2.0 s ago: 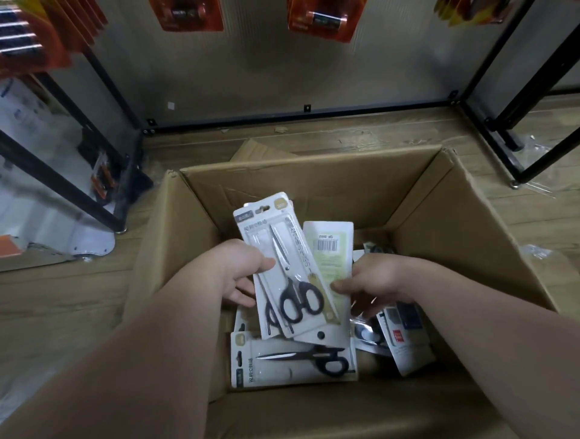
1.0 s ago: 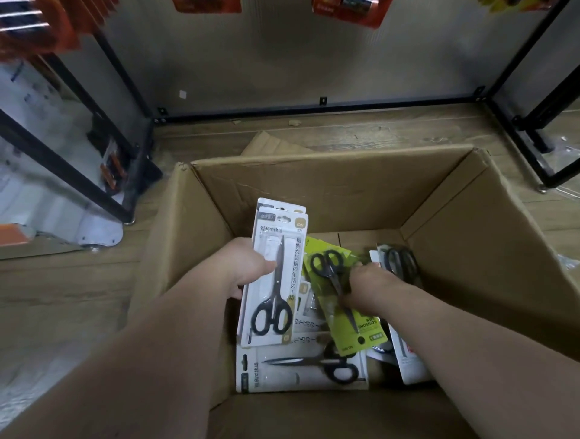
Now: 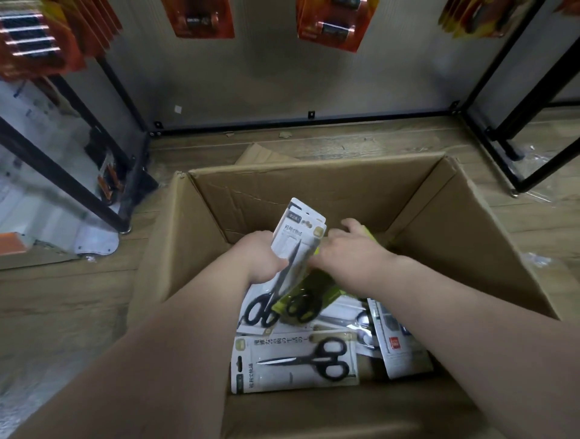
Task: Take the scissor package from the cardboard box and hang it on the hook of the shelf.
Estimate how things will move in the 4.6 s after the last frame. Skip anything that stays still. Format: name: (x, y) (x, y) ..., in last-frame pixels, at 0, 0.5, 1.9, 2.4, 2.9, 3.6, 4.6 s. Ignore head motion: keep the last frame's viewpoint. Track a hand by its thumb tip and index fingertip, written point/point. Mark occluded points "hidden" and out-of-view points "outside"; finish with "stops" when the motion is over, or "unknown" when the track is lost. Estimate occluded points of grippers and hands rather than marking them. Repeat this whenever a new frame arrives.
white scissor package: (283, 270) (268, 303) (273, 212) (274, 212) (274, 209) (277, 211) hidden
white scissor package: (299, 205) (254, 317) (293, 193) (288, 183) (289, 176) (299, 185) hidden
green scissor package: (313, 291) (290, 306) (277, 259) (272, 274) (272, 275) (269, 299) hidden
white scissor package: (343, 321) (343, 321) (321, 325) (323, 264) (313, 258) (308, 260) hidden
left hand: (288, 260)/(285, 253) (293, 275)/(294, 272) (270, 258)/(278, 249) (281, 257)/(293, 246) (288, 254)/(305, 243) (311, 268)/(302, 245) unknown
right hand: (333, 258)/(307, 261) (310, 258)/(300, 256) (351, 308)/(348, 308) (332, 267)/(322, 268) (320, 248)/(312, 256) (312, 247)/(313, 249) unknown

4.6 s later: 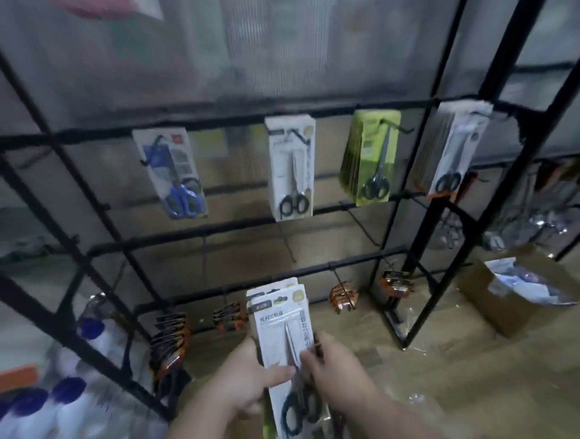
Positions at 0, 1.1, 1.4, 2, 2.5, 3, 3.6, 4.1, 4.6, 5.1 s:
white scissor package: (256, 312) (149, 16) outside outside outside (223, 9) (348, 34) (363, 59) (426, 83) (343, 102)
white scissor package: (267, 288) outside outside outside outside outside (367, 2) (384, 30) (446, 55) (360, 70)
green scissor package: (269, 416) hidden hidden (128, 53) (159, 61) (254, 58) (381, 112) (395, 122) (456, 136) (382, 155)
white scissor package: (290, 360) (217, 103) (213, 73) (199, 51) (232, 79) (322, 89) (444, 107) (448, 123) (507, 151) (424, 175)
left hand: (294, 374)/(285, 343) (202, 91)/(183, 89) (200, 49)/(181, 49) (153, 44)/(146, 18) (162, 72)/(172, 60) (271, 87)/(274, 71) (376, 96)/(377, 80) (392, 110)/(392, 95) (450, 127)/(447, 115) (366, 145)/(370, 130)
right hand: (303, 354)/(306, 354) (241, 79)/(252, 87) (240, 44)/(248, 64) (231, 23)/(236, 44) (263, 47)/(268, 80) (350, 57)/(350, 83) (463, 98)/(480, 98) (464, 106)/(471, 121) (523, 137)/(532, 148) (432, 162)/(440, 169)

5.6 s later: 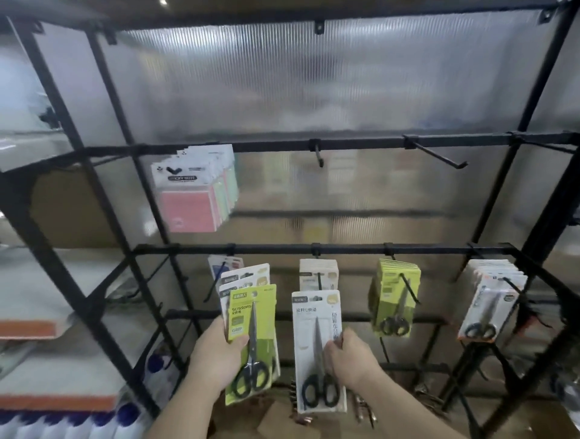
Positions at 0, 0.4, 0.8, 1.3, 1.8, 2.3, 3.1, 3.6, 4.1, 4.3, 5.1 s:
white scissor package: (228, 294) (238, 288) (250, 285) (248, 284) (248, 287) (255, 284) (256, 284) (260, 287) (269, 307) (286, 318) (357, 328)
white scissor package: (245, 272) (254, 271) (266, 267) (265, 264) (267, 267) (273, 266) (274, 267) (279, 268) (281, 274) (298, 275) (355, 271)
green scissor package: (251, 342) (260, 336) (270, 328) (269, 326) (268, 324) (274, 322) (274, 321) (282, 324) (302, 333) (323, 336) (413, 347)
white scissor package: (318, 350) (318, 346) (316, 341) (315, 347) (321, 353) (321, 348) (316, 312) (323, 286) stops
left hand: (245, 333)/(248, 320) (252, 324)/(255, 311) (260, 320)/(262, 309) (259, 318)/(261, 307) (260, 322)/(260, 312) (266, 319)/(266, 307) (266, 318)/(266, 304) (272, 321)/(273, 308) (286, 327)/(286, 317) (293, 326)/(296, 317) (348, 318)/(350, 309)
right hand: (331, 342)/(334, 346) (333, 339)/(335, 345) (330, 338)/(332, 344) (330, 340)/(332, 349) (337, 342)/(340, 348) (336, 335)/(339, 346) (328, 302)/(335, 307) (309, 306)/(310, 314) (305, 328)/(304, 324) (326, 332)/(323, 328) (424, 334)/(431, 347)

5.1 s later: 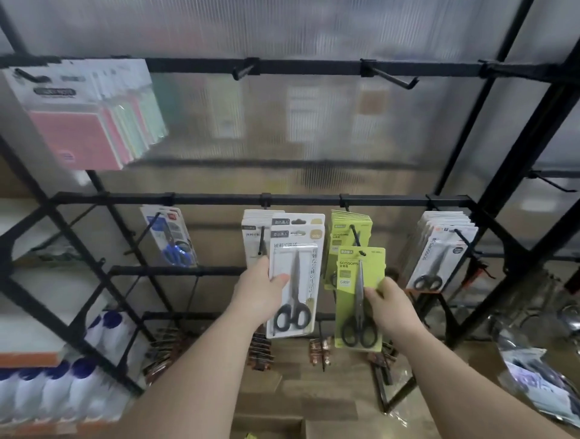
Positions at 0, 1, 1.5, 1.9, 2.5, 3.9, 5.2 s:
white scissor package: (295, 281) (330, 278) (324, 303) (254, 310) (229, 306) (223, 235) (223, 235)
white scissor package: (297, 220) (324, 214) (294, 257) (215, 282) (193, 285) (209, 263) (253, 300)
green scissor package: (360, 299) (355, 250) (351, 256) stops
left hand: (285, 271)/(289, 261) (311, 265)/(314, 257) (315, 281)/(312, 271) (200, 281)/(207, 281) (182, 284)/(191, 279) (200, 258)/(210, 252) (205, 290)/(205, 268)
right hand: (367, 286)/(372, 298) (353, 255)/(343, 273) (334, 283)/(335, 287) (281, 293)/(288, 307) (265, 288)/(271, 302) (226, 266)/(228, 263) (268, 290)/(273, 302)

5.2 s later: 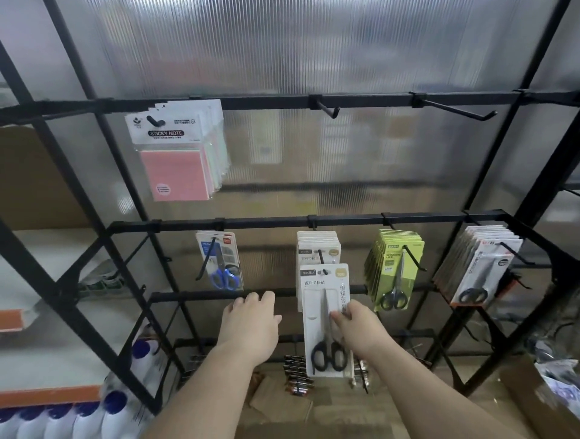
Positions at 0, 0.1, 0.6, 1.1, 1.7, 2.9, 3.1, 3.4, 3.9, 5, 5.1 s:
white scissor package: (326, 320) (324, 315) (317, 285) (315, 283) (317, 291) hidden hidden hidden hidden hidden hidden
left hand: (279, 312)/(272, 290) (275, 312)/(269, 290) (268, 321)/(263, 301) (278, 319)/(274, 301) (254, 368)/(243, 349) outside outside outside outside stops
right hand: (334, 309)/(344, 320) (333, 303)/(341, 314) (322, 280)/(327, 289) (309, 304)/(317, 305) (304, 363)/(314, 346) outside outside outside outside outside outside

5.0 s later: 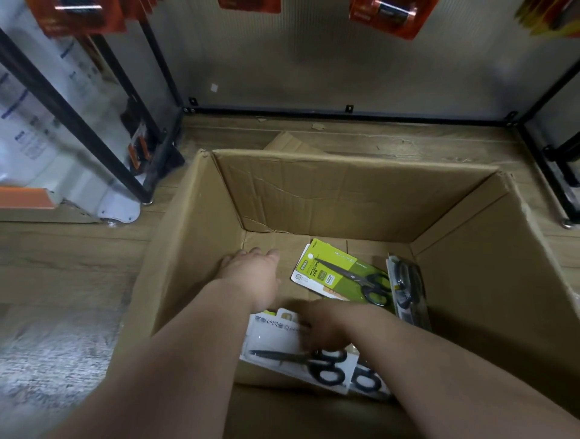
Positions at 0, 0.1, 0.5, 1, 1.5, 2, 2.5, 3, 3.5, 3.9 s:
white scissor package: (297, 354) (302, 326) (332, 277) (314, 291) (309, 303) (314, 290) (304, 290) (334, 293) (327, 290) (324, 286)
white scissor package: (362, 376) (363, 357) (362, 356) (302, 381) (291, 363) (290, 345) (286, 349) (289, 305) (292, 317) (290, 313)
left hand: (278, 277)/(272, 258) (280, 275)/(274, 257) (291, 285)/(272, 276) (308, 300)/(306, 294) (302, 325)/(298, 316) (305, 308)/(306, 294) (294, 307)/(300, 296) (284, 295)/(298, 289) (289, 298)/(303, 292) (293, 300)/(298, 291)
right hand: (304, 341)/(297, 319) (306, 311)/(307, 303) (346, 280)/(335, 270) (325, 306)/(304, 290) (327, 324)/(314, 324) (328, 308)/(310, 298) (312, 291)/(315, 288) (347, 297)/(342, 292) (345, 297)/(334, 291) (329, 281)/(320, 278)

